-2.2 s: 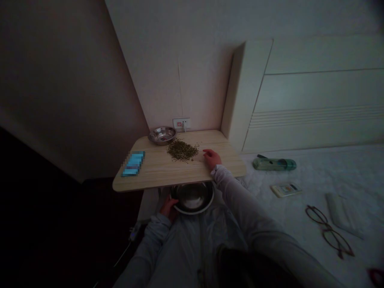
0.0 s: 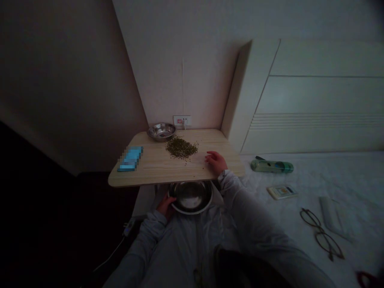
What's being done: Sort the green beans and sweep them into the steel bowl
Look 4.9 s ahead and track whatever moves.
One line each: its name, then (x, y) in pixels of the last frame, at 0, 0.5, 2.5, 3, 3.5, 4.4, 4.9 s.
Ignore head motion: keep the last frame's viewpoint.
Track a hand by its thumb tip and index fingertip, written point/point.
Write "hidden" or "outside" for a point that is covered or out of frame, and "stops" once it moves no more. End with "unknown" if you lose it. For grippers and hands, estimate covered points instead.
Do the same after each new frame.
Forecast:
clear plastic scraper: (201, 161) (200, 163) (198, 157) (196, 158) (194, 159) (189, 165) (188, 170)
large steel bowl: (191, 197) (190, 196) (186, 197) (184, 197) stops
left hand: (177, 198)/(175, 187) (177, 198)/(176, 188) (171, 201)/(171, 190) (170, 200)/(169, 188) stops
right hand: (207, 157)/(207, 154) (207, 164)/(205, 160) (203, 156)/(202, 154) (202, 157)/(201, 155) (201, 158)/(199, 157) (197, 164)/(196, 162) (195, 169)/(194, 167)

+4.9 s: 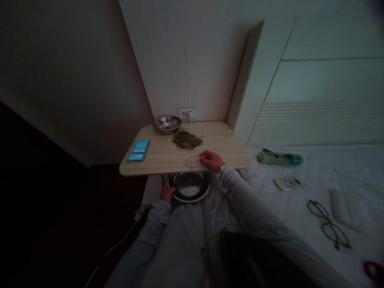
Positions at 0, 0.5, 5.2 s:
clear plastic scraper: (193, 162) (194, 163) (217, 155)

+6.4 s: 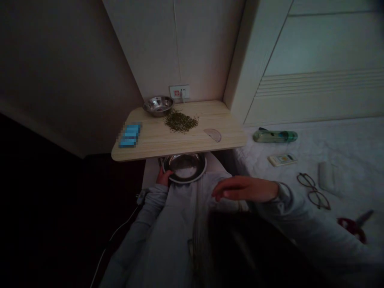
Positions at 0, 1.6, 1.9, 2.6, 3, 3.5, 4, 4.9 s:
clear plastic scraper: (213, 134) (213, 134) (213, 134) (212, 133) (221, 130) (243, 129) (193, 127) (191, 128)

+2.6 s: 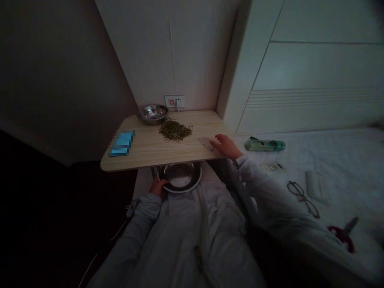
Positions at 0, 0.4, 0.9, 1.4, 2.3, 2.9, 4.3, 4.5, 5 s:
clear plastic scraper: (206, 143) (215, 140) (235, 139) (187, 137) (186, 138) (184, 139) (182, 147) (181, 149) (180, 151)
right hand: (210, 143)/(213, 140) (214, 141)/(220, 138) (238, 138)/(238, 136) (192, 137)/(191, 131) (191, 139)/(187, 133) (190, 139)/(186, 133) (189, 146)/(184, 141) (188, 147)/(183, 142) (187, 150)/(183, 145)

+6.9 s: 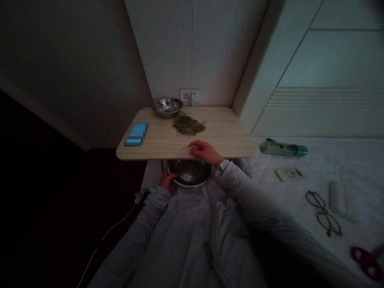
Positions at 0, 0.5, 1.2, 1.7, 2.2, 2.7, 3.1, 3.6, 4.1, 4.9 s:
clear plastic scraper: (185, 152) (197, 142) (211, 125) (194, 132) (192, 136) (200, 136) (198, 135) (192, 135) (192, 136) (195, 137)
right hand: (193, 152)/(189, 147) (205, 143)/(202, 138) (217, 127)/(214, 123) (198, 134)/(195, 132) (199, 139)/(195, 136) (206, 134)/(203, 131) (202, 135)/(200, 131) (198, 136)/(193, 132) (198, 136)/(193, 133) (200, 134)/(197, 131)

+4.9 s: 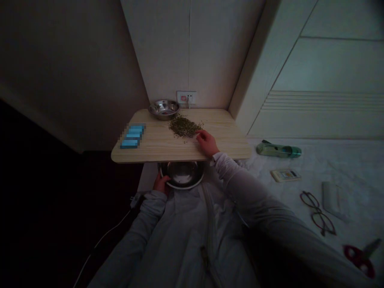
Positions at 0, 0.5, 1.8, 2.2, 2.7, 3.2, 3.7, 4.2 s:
clear plastic scraper: (192, 139) (189, 141) (182, 147) (181, 149) (181, 150) (191, 137) (189, 140) (188, 140)
right hand: (197, 136)/(194, 133) (197, 138)/(193, 135) (188, 145)/(185, 141) (187, 146)/(184, 143) (187, 147)/(183, 144) (198, 137)/(194, 132) (197, 139)/(194, 135) (197, 139)/(194, 135)

